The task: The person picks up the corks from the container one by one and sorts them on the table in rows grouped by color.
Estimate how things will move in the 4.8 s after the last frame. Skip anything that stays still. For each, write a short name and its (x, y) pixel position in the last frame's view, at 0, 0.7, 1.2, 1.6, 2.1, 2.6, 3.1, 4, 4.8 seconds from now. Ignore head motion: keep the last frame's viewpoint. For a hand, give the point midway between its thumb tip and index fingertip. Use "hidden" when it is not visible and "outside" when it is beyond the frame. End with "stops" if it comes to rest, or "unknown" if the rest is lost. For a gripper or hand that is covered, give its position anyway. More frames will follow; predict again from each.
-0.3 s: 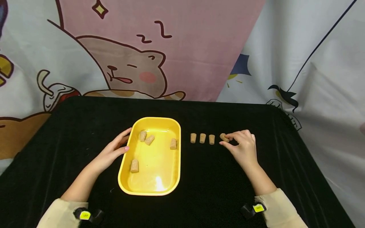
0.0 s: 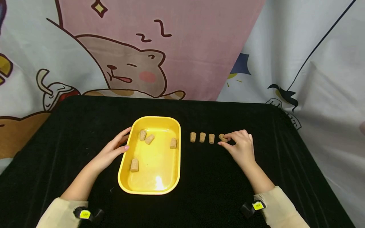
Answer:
right hand: (226, 141) (225, 144) (225, 144) (224, 142) (214, 138) (182, 141) (155, 153) (139, 164) (138, 167)

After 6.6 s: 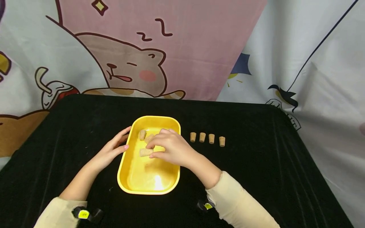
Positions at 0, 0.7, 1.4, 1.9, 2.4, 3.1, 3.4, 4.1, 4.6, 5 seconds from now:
light tan cork: (146, 153) (170, 142) (191, 144) (193, 146) (193, 149) (192, 153) stops
right hand: (151, 154) (175, 146) (196, 148) (196, 150) (196, 152) (194, 154) (194, 152) (177, 140) (157, 137) (151, 138)

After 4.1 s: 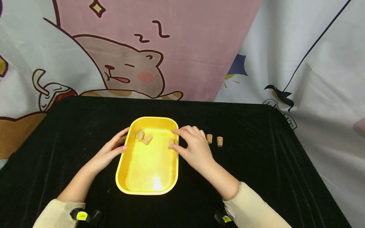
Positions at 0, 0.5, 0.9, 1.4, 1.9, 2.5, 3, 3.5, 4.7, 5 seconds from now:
light tan cork: (147, 140) (147, 140) (147, 140) (147, 139) (147, 139) (147, 140) (144, 136) (149, 135) (179, 138) (190, 138)
right hand: (175, 140) (155, 138) (150, 138) (148, 141) (148, 142) (147, 141) (146, 138) (150, 136) (184, 139) (193, 139)

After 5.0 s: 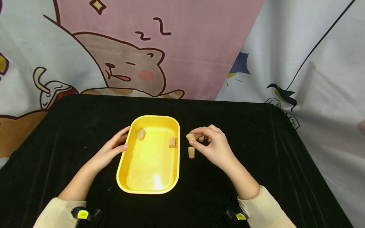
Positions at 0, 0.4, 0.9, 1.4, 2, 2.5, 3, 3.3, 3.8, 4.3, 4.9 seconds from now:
light tan cork: (191, 137) (198, 143) (201, 148) (201, 151) stops
right hand: (195, 139) (202, 144) (205, 147) (205, 150) (205, 152) (204, 147) (187, 141) (170, 137) (152, 135) (147, 133) (145, 134)

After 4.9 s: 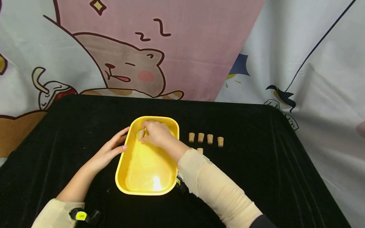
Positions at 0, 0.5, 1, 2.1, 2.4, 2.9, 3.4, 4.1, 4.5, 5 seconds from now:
light tan cork: (141, 135) (140, 135) (140, 135) (148, 131) (156, 134) (174, 141) (196, 144) (209, 151) (210, 152) (210, 154)
right hand: (145, 135) (144, 136) (144, 135) (153, 132) (161, 136) (179, 143) (201, 147) (214, 152) stops

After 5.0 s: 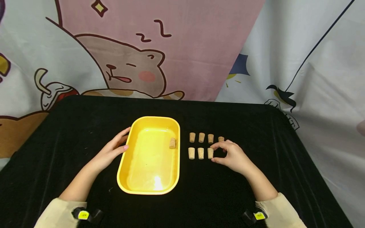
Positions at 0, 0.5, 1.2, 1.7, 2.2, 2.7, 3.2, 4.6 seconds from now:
right hand: (215, 155) (214, 152) (199, 137) (186, 132) (177, 131) (172, 136) (171, 139) (173, 143)

